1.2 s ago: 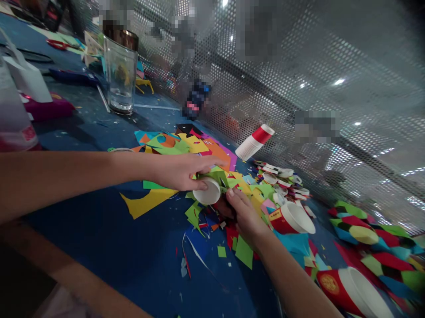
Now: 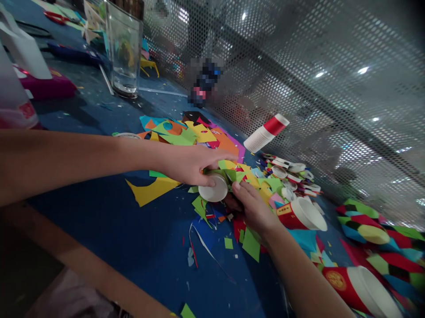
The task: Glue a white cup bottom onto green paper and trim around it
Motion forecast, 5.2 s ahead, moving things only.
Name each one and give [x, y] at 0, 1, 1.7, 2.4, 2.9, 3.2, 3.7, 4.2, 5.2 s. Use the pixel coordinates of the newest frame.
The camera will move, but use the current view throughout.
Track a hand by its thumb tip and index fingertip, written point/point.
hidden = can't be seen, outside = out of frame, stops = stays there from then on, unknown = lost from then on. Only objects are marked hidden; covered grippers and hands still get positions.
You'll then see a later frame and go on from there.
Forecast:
left hand: [215, 183]/[236, 160] [214, 184]/[232, 158] [216, 194]/[227, 165] [216, 192]/[219, 180] [212, 196]/[215, 183] [211, 196]/[215, 183] [209, 197]/[212, 183] [209, 196]/[215, 182] [207, 200]/[213, 182]

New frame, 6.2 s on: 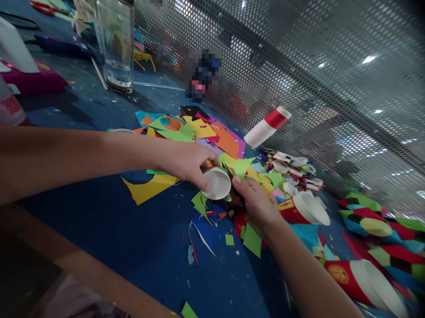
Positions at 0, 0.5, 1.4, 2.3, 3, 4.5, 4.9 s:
light green paper sheet: [237, 165] [234, 164] [236, 163] [227, 162] stops
left hand: [210, 193]/[216, 173] [206, 191]/[201, 184] [210, 181]/[210, 175] [211, 185]/[209, 177] [212, 187]/[208, 179] [217, 187]/[209, 181] [216, 188]/[210, 181]
right hand: [231, 175]/[240, 197] [231, 176]/[239, 201] [237, 165]/[235, 194] [237, 166]/[232, 197] [239, 166]/[234, 198] stops

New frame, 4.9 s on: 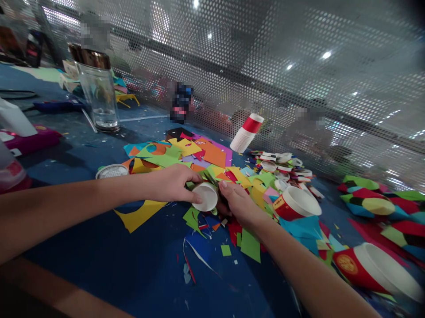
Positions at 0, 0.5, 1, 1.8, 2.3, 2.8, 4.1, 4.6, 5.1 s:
white cup bottom with green paper backing: [205, 196] [205, 195] [205, 192] [203, 194] [205, 195] [204, 196] [202, 196] [200, 201] [197, 202]
dark metal scissors: [222, 202] [223, 202] [224, 200] [220, 201] [221, 201] [222, 203] [228, 186] [224, 189] [229, 188]
left hand: [203, 201]/[199, 196] [202, 200]/[201, 194] [203, 197]/[202, 190] [201, 199]/[198, 194] [201, 201]/[198, 197] [201, 203]/[200, 197] [200, 201]/[196, 196] [200, 206]/[193, 202] [195, 208]/[191, 204]
right hand: [218, 178]/[220, 205] [218, 178]/[221, 205] [220, 177]/[223, 205] [217, 179]/[221, 201] [218, 179]/[221, 201] [218, 179]/[221, 203] [212, 189]/[214, 188] [212, 193]/[212, 196] [221, 194]/[222, 197]

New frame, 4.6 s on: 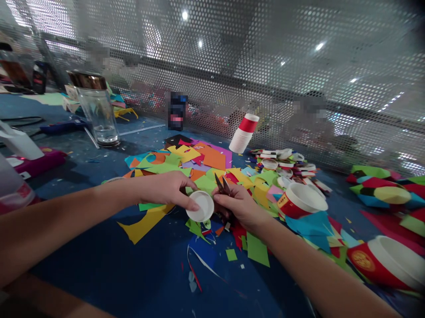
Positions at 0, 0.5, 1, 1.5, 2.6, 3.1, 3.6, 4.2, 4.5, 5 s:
white cup bottom with green paper backing: [200, 206] [197, 208] [195, 179] [196, 181] [204, 225] [204, 225] [204, 225] [204, 225] [204, 225] [201, 221]
dark metal scissors: [223, 193] [228, 191] [225, 182] [230, 197] stops
light green paper sheet: [208, 182] [206, 186] [202, 190] [199, 193] hidden [194, 200] [194, 200] hidden hidden hidden
left hand: [200, 211]/[195, 207] [195, 214]/[192, 210] [198, 184]/[198, 177] [200, 185]/[201, 168] [215, 202]/[216, 185] unknown
right hand: [212, 197]/[212, 200] [221, 197]/[223, 200] [215, 188]/[217, 175] [223, 171]/[222, 171] unknown

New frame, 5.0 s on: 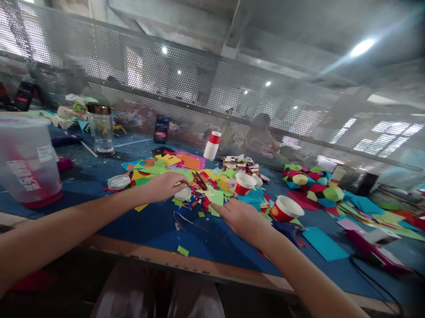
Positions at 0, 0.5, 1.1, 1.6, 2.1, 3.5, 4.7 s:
white cup bottom with green paper backing: [183, 193] [185, 184] [190, 183] [191, 184] [190, 185] [193, 186] [192, 191]
left hand: [187, 187]/[188, 186] [187, 191]/[189, 170] [184, 180]/[185, 173] [182, 177]/[181, 175] [183, 178]/[181, 174] [180, 180]/[179, 171] [181, 184]/[181, 175]
right hand: [224, 215]/[215, 208] [197, 187]/[199, 185] [197, 184]/[197, 185] [197, 186]/[198, 187] [196, 187]/[197, 187] [198, 187]/[199, 188] [198, 190]/[200, 191]

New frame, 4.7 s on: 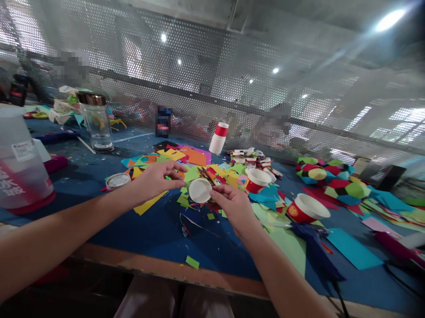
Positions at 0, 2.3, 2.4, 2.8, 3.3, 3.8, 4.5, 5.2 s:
white cup bottom with green paper backing: [200, 191] [214, 245] stops
left hand: [187, 184]/[186, 173] [223, 213]/[220, 207] [218, 211]/[217, 209] [210, 179]/[206, 179] [201, 177]/[196, 174] [188, 180]/[188, 179] [181, 187]/[182, 184] [179, 179]/[178, 180]
right hand: [207, 190]/[208, 191] [260, 274]/[247, 261] [265, 244]/[259, 234] [297, 201]/[292, 198] [201, 178]/[201, 179] [210, 171]/[209, 179] [211, 176]/[211, 183] [213, 176]/[212, 183]

